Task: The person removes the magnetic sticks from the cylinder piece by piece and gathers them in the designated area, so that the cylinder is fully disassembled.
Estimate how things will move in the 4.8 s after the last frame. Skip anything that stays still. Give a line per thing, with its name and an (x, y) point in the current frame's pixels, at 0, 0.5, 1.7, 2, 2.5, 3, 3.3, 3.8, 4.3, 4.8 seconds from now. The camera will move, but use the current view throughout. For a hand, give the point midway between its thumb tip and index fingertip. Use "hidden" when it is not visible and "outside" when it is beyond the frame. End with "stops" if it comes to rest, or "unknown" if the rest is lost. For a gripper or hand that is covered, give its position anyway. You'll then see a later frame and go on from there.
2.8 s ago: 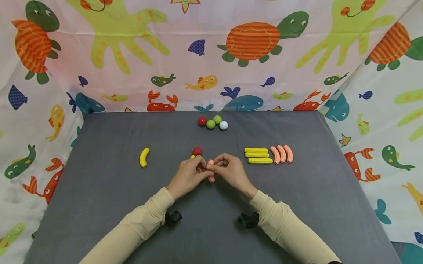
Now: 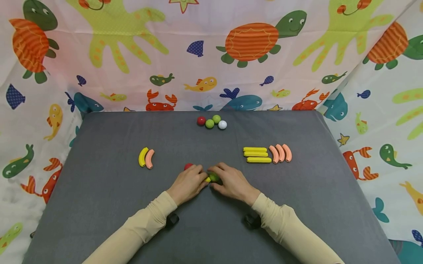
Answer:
green magnetic ball: (214, 177) (219, 174) (209, 130) stops
yellow curved magnetic stick: (206, 179) (205, 179) (205, 184) (205, 182) (202, 179) (210, 177) (212, 177) (215, 177) (217, 166) (200, 160)
red magnetic ball: (189, 168) (190, 167) (195, 165) (196, 164) (198, 166) (199, 174) stops
left hand: (209, 181) (209, 181) (209, 184) (210, 180) (202, 165) (205, 173) (207, 175) (207, 175) (211, 170) (201, 159)
right hand: (211, 177) (216, 175) (223, 140) (220, 156) (207, 182) (216, 175) (211, 178) (214, 176) (215, 164) (212, 158)

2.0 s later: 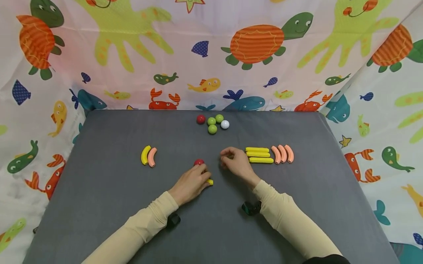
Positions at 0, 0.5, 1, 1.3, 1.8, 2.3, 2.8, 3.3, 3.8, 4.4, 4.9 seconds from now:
yellow curved magnetic stick: (208, 181) (204, 178) (212, 177) (214, 176) (217, 176) (220, 165) (203, 159) (159, 150) (160, 151) (157, 157) (157, 157)
red magnetic ball: (199, 164) (201, 166) (202, 173) stops
left hand: (212, 180) (205, 164) (207, 173) (209, 175) (210, 175) (214, 169) (204, 158) (160, 151) (160, 153) (190, 160) (204, 173)
right hand: (222, 156) (209, 181) (218, 174) (213, 177) (216, 175) (218, 163) (215, 157) (225, 161) (224, 162) (220, 165) (213, 171)

